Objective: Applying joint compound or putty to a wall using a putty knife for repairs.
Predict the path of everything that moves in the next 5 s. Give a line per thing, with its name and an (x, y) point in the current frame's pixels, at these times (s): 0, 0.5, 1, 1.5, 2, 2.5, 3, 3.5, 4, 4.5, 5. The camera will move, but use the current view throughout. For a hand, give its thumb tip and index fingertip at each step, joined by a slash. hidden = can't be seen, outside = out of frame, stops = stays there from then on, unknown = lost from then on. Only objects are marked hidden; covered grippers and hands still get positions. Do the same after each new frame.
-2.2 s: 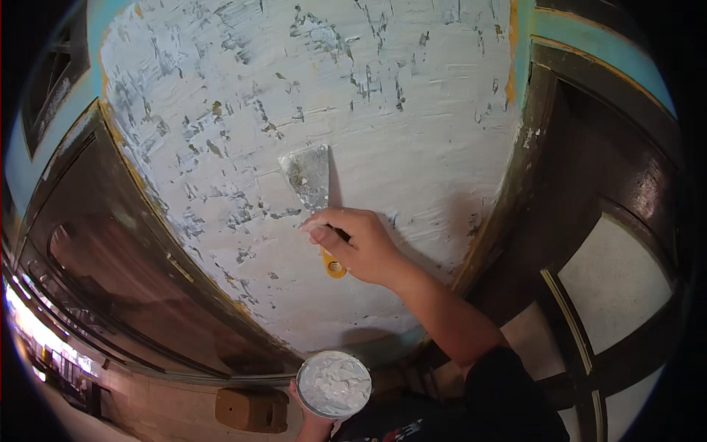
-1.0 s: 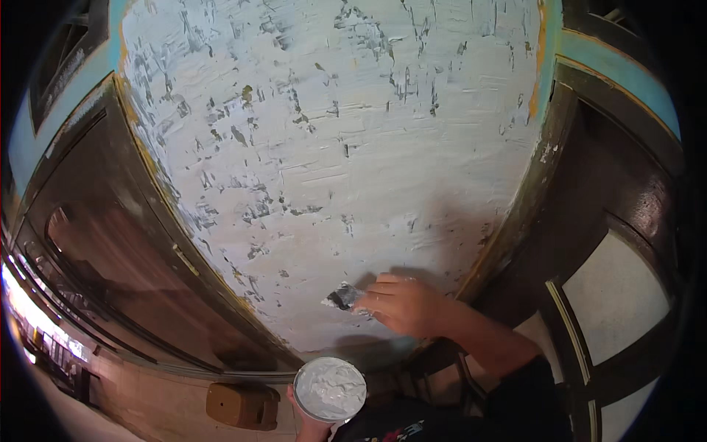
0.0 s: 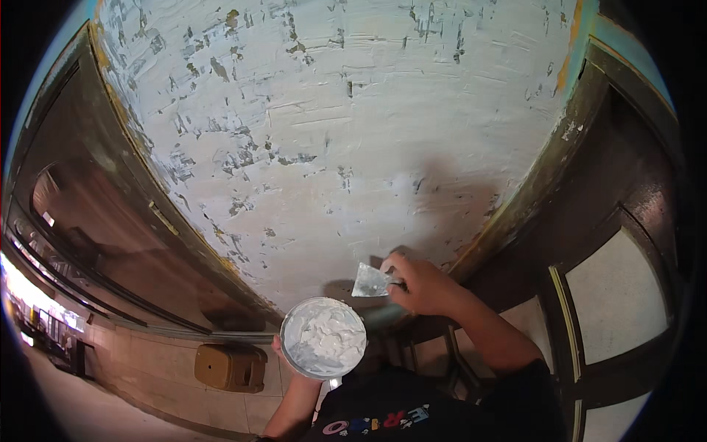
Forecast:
putty knife with yellow handle: (388, 283) (368, 290) (368, 301) (402, 257) (410, 196) (358, 172) (375, 141) (337, 237) (314, 205) (312, 214) (299, 233)
round container of white putty: (324, 339) (336, 337) (343, 340) (335, 339) (335, 339) (333, 340) (333, 341) (329, 345) (318, 353) stops
left hand: (271, 336)/(319, 305) (291, 346)/(325, 309) (303, 337)/(335, 313) (291, 332)/(327, 314) (292, 332)/(328, 314) (291, 333)/(328, 315) (292, 334)/(328, 317) (287, 338)/(322, 321) (278, 346)/(311, 330) stops
right hand: (390, 287)/(389, 274) (379, 296)/(373, 296) (368, 305)/(366, 309) (404, 267)/(404, 259) (412, 215)/(415, 191) (391, 185)/(355, 168) (404, 156)/(373, 148) (337, 255)/(334, 235) (310, 224)/(301, 233) (313, 223)/(299, 237) (300, 246)/(294, 253)

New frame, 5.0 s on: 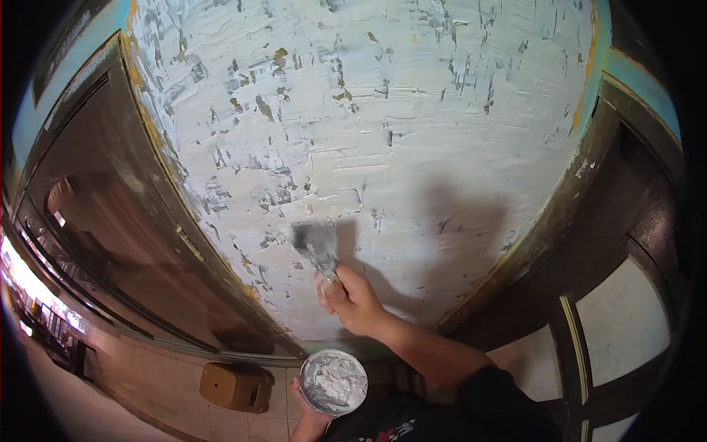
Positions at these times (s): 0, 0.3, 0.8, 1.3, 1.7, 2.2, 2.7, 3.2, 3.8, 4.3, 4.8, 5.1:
putty knife with yellow handle: (327, 267) (324, 252) (336, 331) (366, 326) (347, 271) (431, 222) (416, 223) (423, 243) (361, 204) (342, 247) (336, 294) (360, 234)
round container of white putty: (334, 382) (335, 383) (310, 372) (320, 371) (319, 379) (328, 386) stops
left hand: (292, 377)/(327, 361) (294, 376)/(328, 360) (267, 371)/(301, 346) (271, 368)/(309, 339) (272, 376)/(311, 345) (284, 381)/(322, 356) unknown
right hand: (328, 280)/(321, 287) (323, 264)/(317, 279) (350, 326)/(348, 336) (374, 333)/(386, 335) (374, 289)/(374, 272) (445, 233)/(463, 227) (432, 238)/(446, 233) (435, 262)/(433, 262) (353, 253)/(349, 254) (336, 272)/(338, 279) (335, 311)/(334, 316) (354, 275)/(352, 276)

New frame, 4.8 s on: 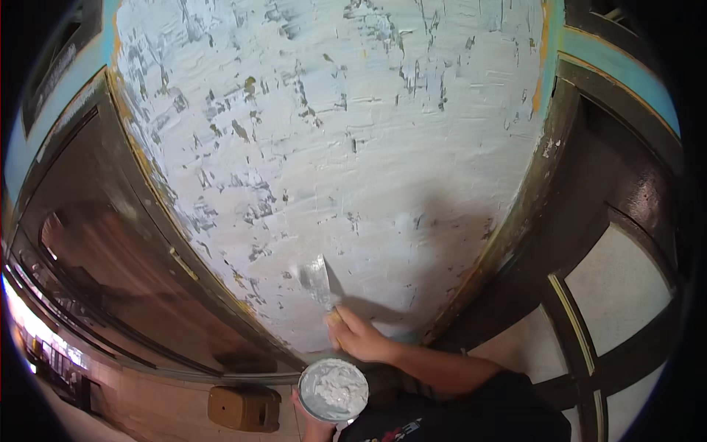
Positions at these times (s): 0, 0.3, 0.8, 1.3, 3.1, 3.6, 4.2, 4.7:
putty knife with yellow handle: (326, 299) (342, 239) (343, 278) (372, 293) (410, 327) (420, 288) (417, 280) (411, 300)
round container of white putty: (334, 390) (335, 389) (338, 387) (334, 384) (372, 363) (372, 384) (367, 387) (363, 389)
left hand: (291, 388)/(322, 367) (293, 386)/(328, 368) (297, 382)/(331, 364) (289, 380)/(323, 361) (325, 366)/(357, 337) (325, 390)/(354, 359) (325, 384)/(356, 362) (318, 384)/(351, 362)
right hand: (326, 316)/(327, 321) (340, 278)/(338, 280) (341, 295)/(343, 297) (368, 309)/(367, 313) (422, 331)/(420, 323) (425, 298)/(425, 296) (421, 286)/(415, 297) (418, 301)/(413, 313)

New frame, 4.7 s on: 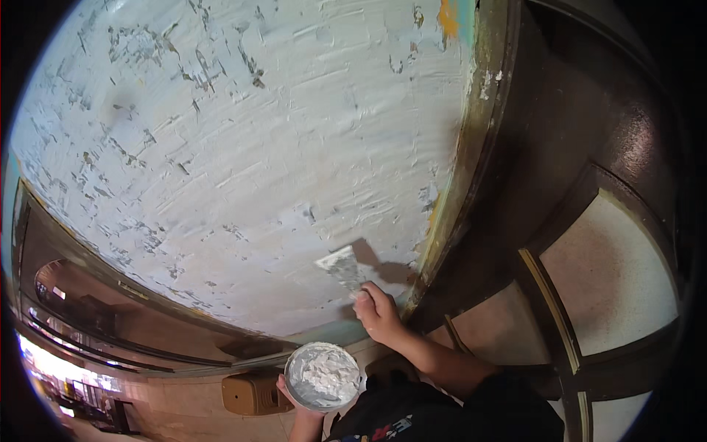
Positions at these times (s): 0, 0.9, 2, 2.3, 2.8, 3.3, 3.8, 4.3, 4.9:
putty knife with yellow handle: (352, 285) (362, 285) (359, 273) (364, 267) (356, 261) (366, 281) (353, 263) (363, 283) (365, 277)
right hand: (360, 286)/(359, 298) (366, 288)/(367, 298) (361, 277)/(361, 286) (367, 275)/(364, 284) (354, 278)/(359, 272) (365, 295)/(366, 292) (360, 291)/(360, 289) (361, 297)/(362, 303) (365, 290)/(368, 296)

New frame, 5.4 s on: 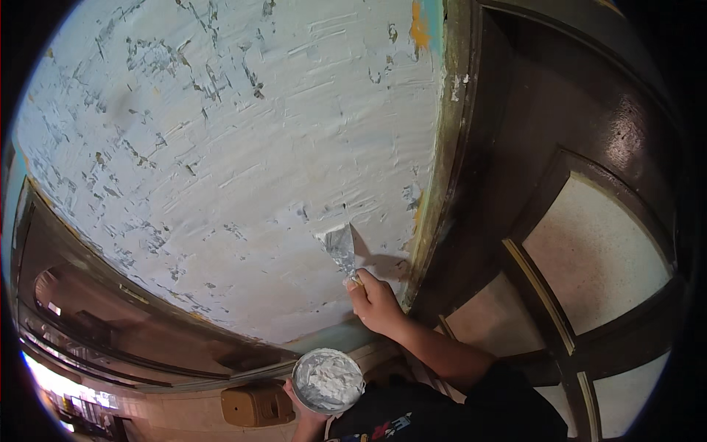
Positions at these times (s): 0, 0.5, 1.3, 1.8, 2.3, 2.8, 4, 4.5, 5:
putty knife with yellow handle: (348, 267) (360, 280) (350, 261) (355, 283) (344, 248) (332, 248) (354, 243) (361, 257) (362, 236)
right hand: (353, 287)/(357, 292) (363, 297)/(367, 301) (352, 286)/(359, 287) (355, 294)/(359, 292) (341, 258)/(348, 272) (339, 261)/(346, 267) (359, 259)/(360, 252) (363, 272)/(363, 282) (367, 250)/(367, 258)

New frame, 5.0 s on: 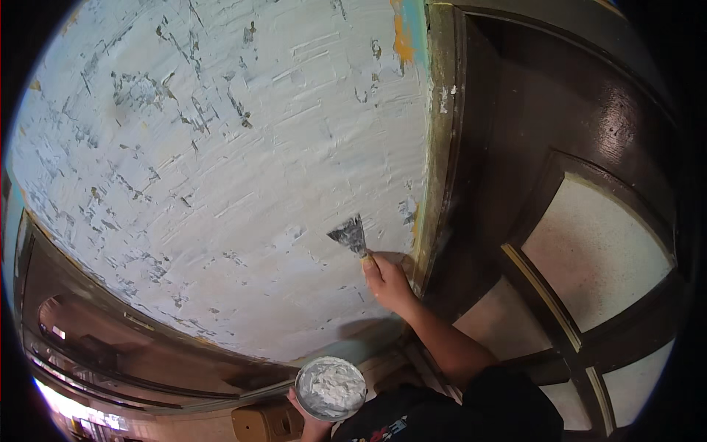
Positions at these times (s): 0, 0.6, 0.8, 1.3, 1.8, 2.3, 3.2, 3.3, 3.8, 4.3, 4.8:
putty knife with yellow handle: (361, 251) (378, 242) (394, 281) (395, 274) (366, 266) (348, 250) (347, 283) (348, 248) (372, 250) (382, 255) (360, 272)
round container of white putty: (330, 389) (330, 392) (332, 392) (340, 392) (340, 392) (341, 394) (340, 399) (341, 397) (350, 393) stops
left hand: (285, 385)/(321, 364) (287, 391)/(316, 371) (290, 393)/(318, 375) (299, 391)/(331, 369) (297, 393)/(329, 371) (296, 396)/(327, 372) (298, 401)/(328, 377) (300, 398)/(329, 374) (308, 393)/(339, 371) stops
right hand: (366, 264)/(368, 272) (385, 259)/(385, 267) (394, 289)/(394, 298) (396, 280)/(395, 289) (370, 279)/(371, 286) (356, 269)/(360, 276) (356, 294)/(360, 297) (356, 268)/(360, 273) (379, 269)/(380, 276) (389, 270)/(389, 279) (370, 289)/(371, 292)

